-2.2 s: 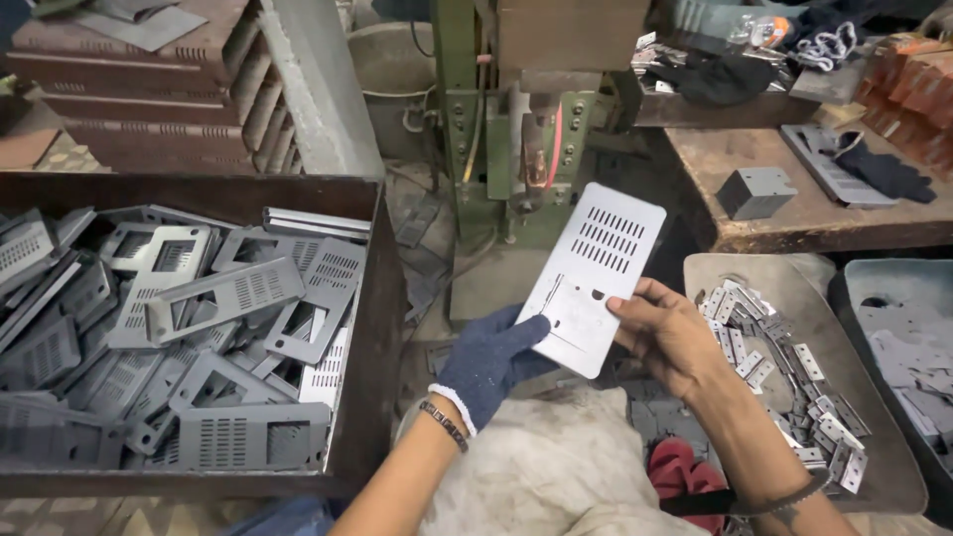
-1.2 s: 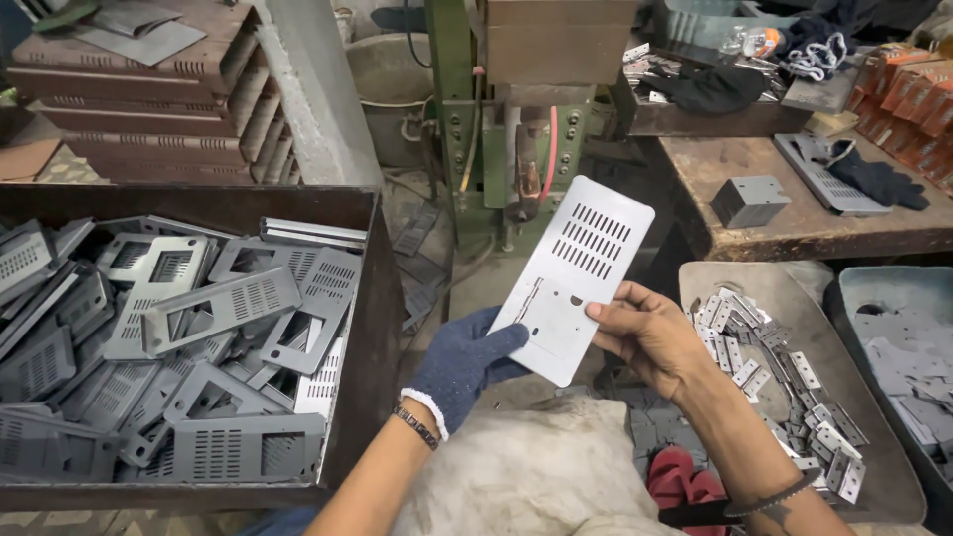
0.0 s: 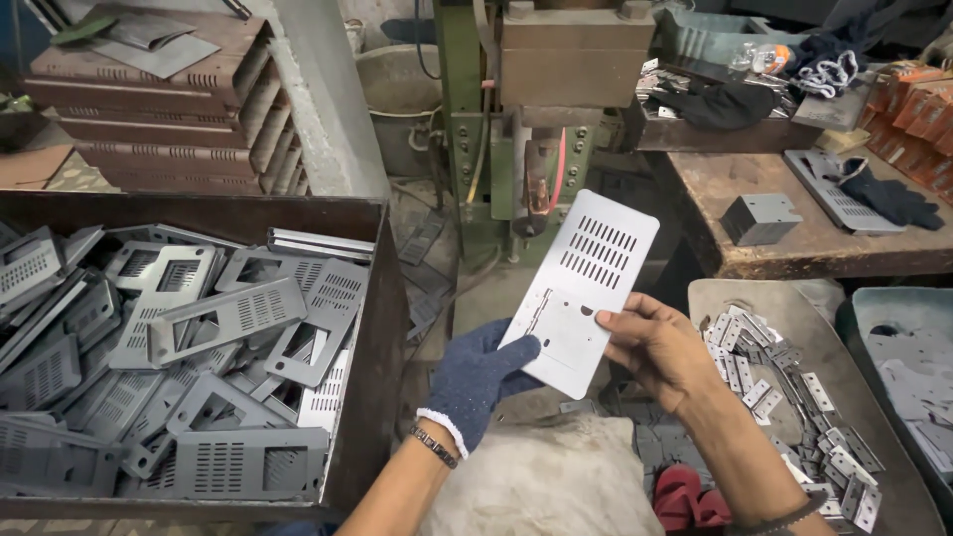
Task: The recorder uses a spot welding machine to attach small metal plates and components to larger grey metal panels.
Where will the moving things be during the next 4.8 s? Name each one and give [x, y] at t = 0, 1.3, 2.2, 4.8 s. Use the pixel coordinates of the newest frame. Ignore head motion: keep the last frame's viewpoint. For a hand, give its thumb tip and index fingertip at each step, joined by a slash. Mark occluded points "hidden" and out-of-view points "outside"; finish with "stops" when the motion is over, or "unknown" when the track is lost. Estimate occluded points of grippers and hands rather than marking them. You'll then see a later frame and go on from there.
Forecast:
grey vented metal panel with cover plate: [581, 292] [552, 193] [554, 186] hidden
left hand: [530, 338]/[538, 323] [523, 201]/[528, 201] [522, 196]/[522, 190] [252, 482]/[250, 435]
right hand: [604, 314]/[607, 306] [583, 170]/[584, 173] [586, 162]/[584, 158] unknown

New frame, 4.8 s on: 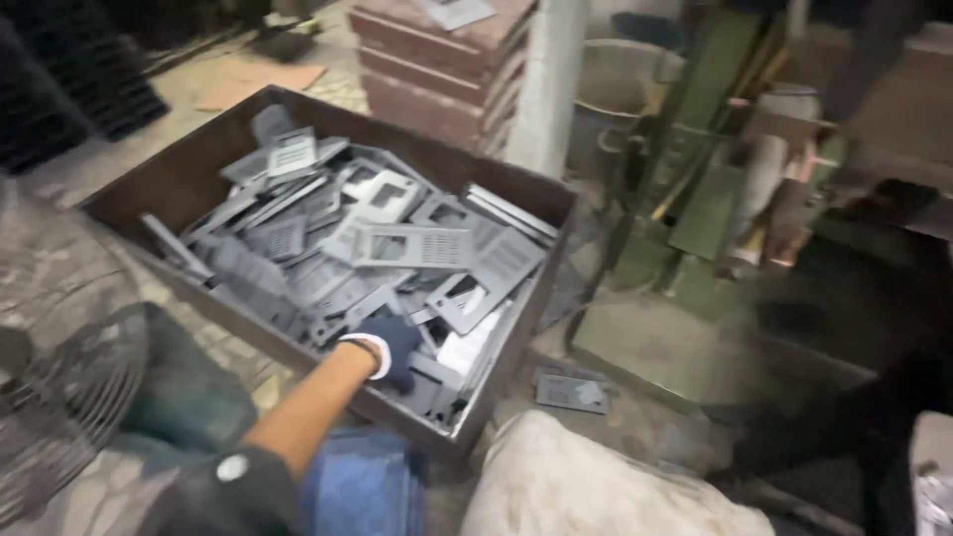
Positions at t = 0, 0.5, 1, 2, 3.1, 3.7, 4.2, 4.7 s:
grey vented metal panel with square cutout: [417, 384] [434, 257] [687, 350] [704, 463] [710, 464] [738, 437] [786, 365] [767, 324]
small silver hinge: hidden hidden hidden [738, 477] [726, 414] [755, 424] [793, 398] [771, 372]
left hand: [405, 384]/[413, 346] [430, 251]/[429, 235] [642, 300]/[646, 301] [673, 411]/[685, 419] [685, 425]/[692, 429] [712, 381]/[702, 378] [755, 419]/[763, 421] [715, 356]/[719, 338]

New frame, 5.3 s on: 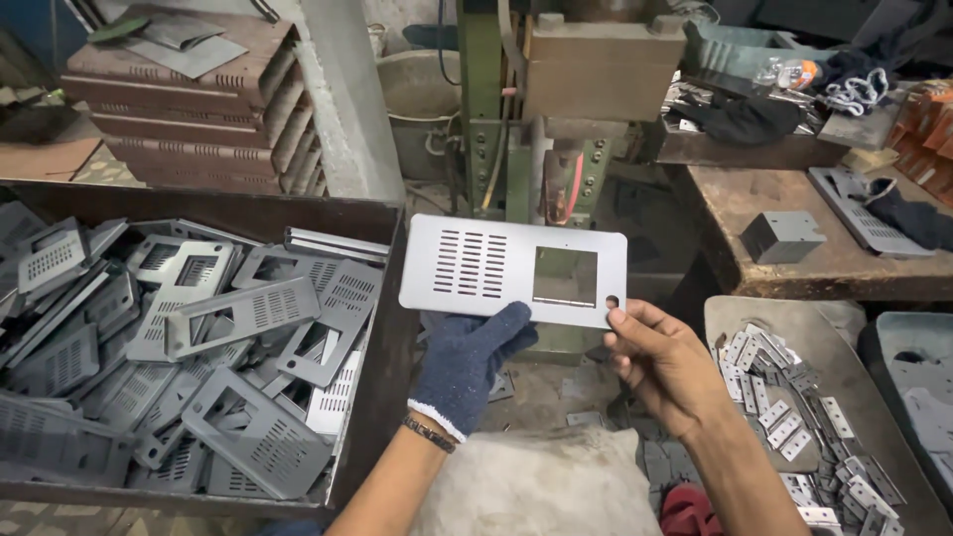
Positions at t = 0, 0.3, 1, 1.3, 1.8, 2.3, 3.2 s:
grey vented metal panel with square cutout: [514, 271] [513, 259] [516, 159] [512, 168] [510, 172] [537, 166] [518, 167]
small silver hinge: [564, 302] [562, 290] [565, 173] [558, 177] [560, 180] [583, 178] [561, 177]
left hand: [515, 312]/[509, 286] [514, 298]/[508, 273] [522, 181]/[521, 180] [517, 186]/[511, 181] [487, 188]/[486, 186] [486, 181]/[483, 179] [472, 179]/[470, 177]
right hand: [619, 312]/[616, 315] [618, 298]/[612, 303] [624, 180]/[620, 186] [616, 180]/[608, 184] [616, 182]/[613, 190] [641, 185]/[638, 190] [619, 187]/[619, 193]

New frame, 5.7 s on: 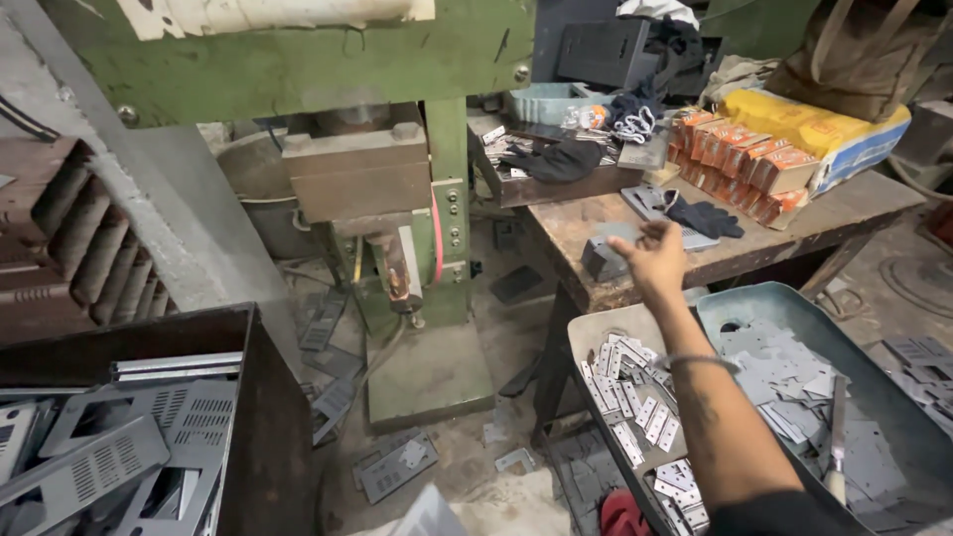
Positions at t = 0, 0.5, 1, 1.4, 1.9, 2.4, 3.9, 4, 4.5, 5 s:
grey vented metal panel with square cutout: hidden [434, 354] [434, 358] [438, 371] [448, 378] [448, 378] [450, 368] [450, 366] [421, 292] [417, 279]
small silver hinge: hidden hidden [411, 390] [404, 395] [410, 401] [407, 396] [406, 384] [405, 382] [373, 301] [370, 286]
small square grey metal plate: [618, 238] [456, 383] [426, 414] [418, 423] [429, 427] [424, 428] [419, 422] [418, 418] [388, 331] [387, 309]
right hand: [604, 246]/[642, 229] [473, 413]/[496, 350] [453, 433]/[473, 369] [441, 445]/[459, 373] [476, 387]/[477, 374] [475, 390]/[481, 380] [474, 387]/[484, 370] [475, 386]/[486, 369] [451, 292]/[458, 280] [440, 268]/[444, 260]

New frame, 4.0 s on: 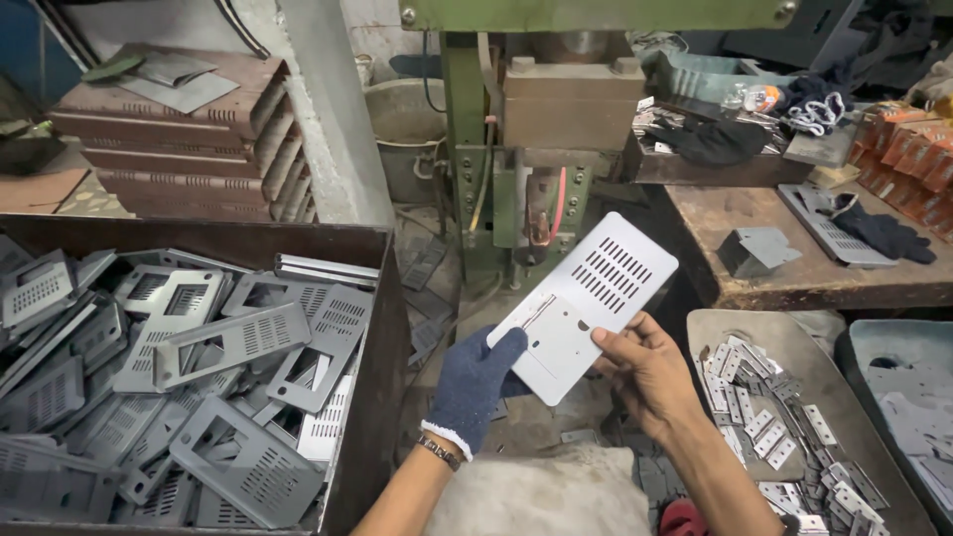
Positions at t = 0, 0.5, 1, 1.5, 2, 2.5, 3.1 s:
grey vented metal panel with square cutout: [582, 308] [571, 230] [565, 219] [569, 210] [569, 213] [579, 195] [577, 203]
small silver hinge: [539, 311] [529, 227] [522, 215] [526, 211] [528, 206] [530, 201] hidden
small square grey metal plate: [566, 337] [561, 246] [555, 232] [556, 227] [558, 224] [562, 211] [565, 216]
left hand: [517, 335]/[530, 333] [515, 250]/[528, 248] [509, 233]/[513, 232] [507, 236]/[504, 228] [513, 225]/[511, 221] [512, 219]/[515, 219] [512, 218]/[515, 215]
right hand: [601, 335]/[614, 322] [598, 237]/[605, 228] [588, 214]/[592, 208] [588, 212]/[604, 209] [593, 208]/[597, 204] [601, 196]/[613, 191] [602, 198]/[605, 195]

